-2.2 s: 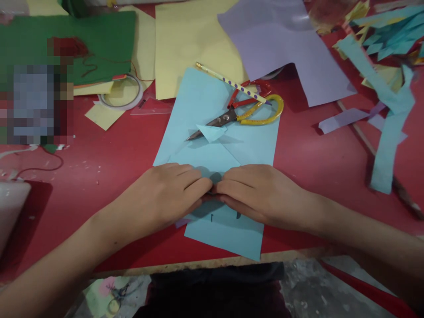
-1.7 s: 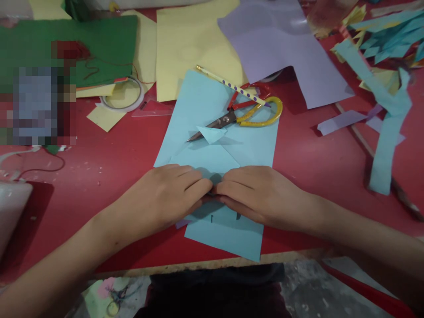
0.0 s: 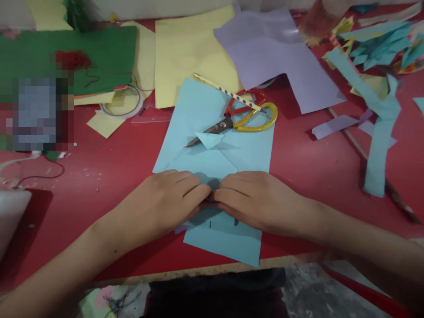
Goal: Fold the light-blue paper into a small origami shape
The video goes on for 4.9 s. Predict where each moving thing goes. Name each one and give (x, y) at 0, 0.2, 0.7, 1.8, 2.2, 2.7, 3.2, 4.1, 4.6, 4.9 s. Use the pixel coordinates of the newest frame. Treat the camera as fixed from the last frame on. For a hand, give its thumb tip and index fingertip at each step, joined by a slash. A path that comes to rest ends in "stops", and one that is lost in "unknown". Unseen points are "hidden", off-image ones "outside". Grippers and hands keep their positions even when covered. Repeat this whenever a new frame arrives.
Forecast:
light-blue origami paper square: (212, 186) (212, 186) (212, 187) (211, 186) (212, 185) (211, 177) (211, 175) (204, 172) stops
left hand: (202, 201)/(196, 203) (204, 200)/(195, 205) (202, 200)/(195, 203) (203, 178)/(204, 178) (203, 177)/(208, 173) (198, 171)/(205, 166) (212, 202)/(222, 159) (204, 184)/(211, 156) (202, 182)/(208, 155) (202, 179)/(208, 154)
right hand: (221, 199)/(216, 202) (222, 199)/(217, 202) (220, 199)/(218, 202) (225, 176)/(220, 163) (229, 170)/(219, 167) (227, 175)/(218, 154) (229, 168)/(220, 150) (228, 175)/(217, 162) (235, 169)/(217, 151) (235, 168)/(220, 159)

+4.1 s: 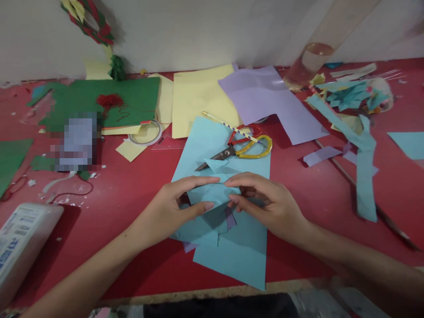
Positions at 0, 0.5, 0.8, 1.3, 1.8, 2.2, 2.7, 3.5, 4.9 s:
light-blue origami paper square: (214, 194) (215, 193) (215, 192) (223, 203) (211, 192) (217, 187) (221, 188) (219, 194) (212, 190)
left hand: (214, 204)/(219, 180) (213, 202)/(217, 180) (213, 200)/(217, 179) (216, 202)/(223, 180) (199, 180)/(205, 156) (214, 201)/(224, 182) (210, 197)/(218, 176) (212, 218)/(225, 203) (221, 252)/(239, 233)
right hand: (234, 197)/(224, 186) (239, 192)/(225, 177) (239, 192)/(227, 184) (242, 202)/(236, 207) (238, 189)/(228, 191) (236, 183)/(236, 170) (233, 185)/(229, 167) (236, 180)/(228, 172) (231, 185)/(222, 172)

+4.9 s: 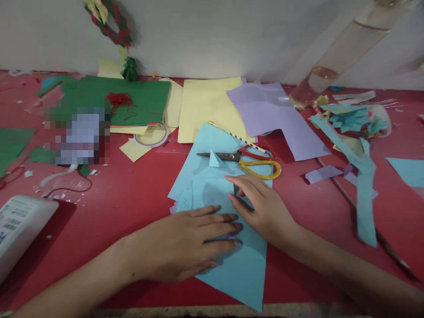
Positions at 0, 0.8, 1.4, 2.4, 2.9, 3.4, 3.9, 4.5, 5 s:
left hand: (219, 265)/(238, 246) (202, 226)/(222, 218) unknown
right hand: (233, 195)/(226, 180) (231, 198)/(220, 190) (232, 198)/(219, 191) (234, 193)/(222, 179) (232, 200)/(219, 191) (234, 197)/(219, 191) (234, 198)/(220, 192) (234, 199)/(222, 193) (234, 197)/(223, 193)

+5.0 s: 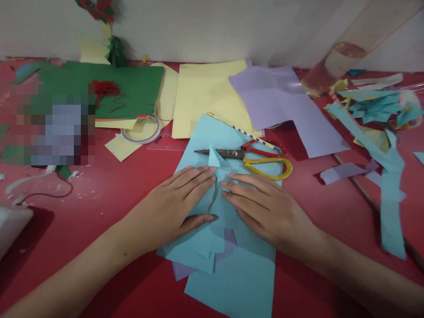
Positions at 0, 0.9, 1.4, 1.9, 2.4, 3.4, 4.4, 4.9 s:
small folded light-blue paper triangle: (215, 158) (215, 158) (215, 158) (215, 158) (215, 158) (208, 157) (180, 145) (180, 145)
left hand: (214, 218)/(218, 180) (211, 205)/(218, 186) (212, 207)/(221, 188) (210, 202)/(216, 179) unknown
right hand: (237, 203)/(225, 198) (238, 202)/(223, 196) (239, 200)/(223, 184) (237, 204)/(221, 194) (238, 201)/(222, 191) (231, 206)/(220, 187) (231, 206)/(220, 187) (233, 207)/(220, 191)

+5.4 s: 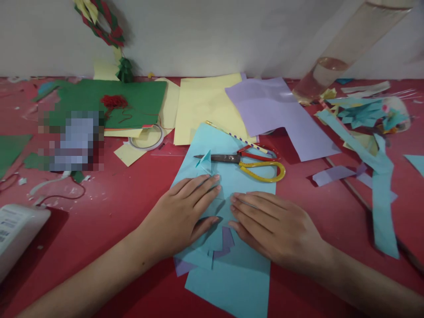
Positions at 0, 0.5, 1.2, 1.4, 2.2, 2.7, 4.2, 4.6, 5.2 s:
left hand: (219, 218)/(222, 189) (199, 198)/(211, 182) (197, 207)/(217, 196) (192, 201)/(212, 195) (194, 212)/(211, 198) (198, 218)/(213, 199) (201, 222)/(217, 201) (201, 223)/(217, 201) (206, 223)/(218, 202)
right hand: (235, 220)/(229, 209) (230, 222)/(224, 219) (234, 213)/(222, 211) (233, 211)/(220, 206) (232, 208)/(221, 204) (226, 206)/(218, 197) (232, 202)/(222, 201) stops

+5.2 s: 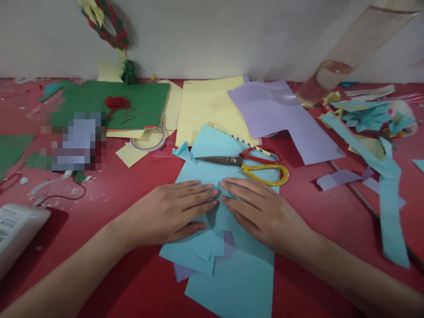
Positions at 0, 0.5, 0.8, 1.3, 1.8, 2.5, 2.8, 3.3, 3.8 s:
light-blue origami paper square: (217, 204) (218, 203) (219, 204) (218, 204) (218, 204) (214, 201) (212, 200) (208, 194) (209, 194)
left hand: (207, 227)/(220, 205) (205, 225)/(221, 203) (205, 226)/(221, 199) (205, 227)/(221, 197) (206, 225)/(222, 199) (201, 208)/(217, 199) (196, 208)/(209, 200) (192, 196)/(200, 190) (192, 197)/(202, 191)

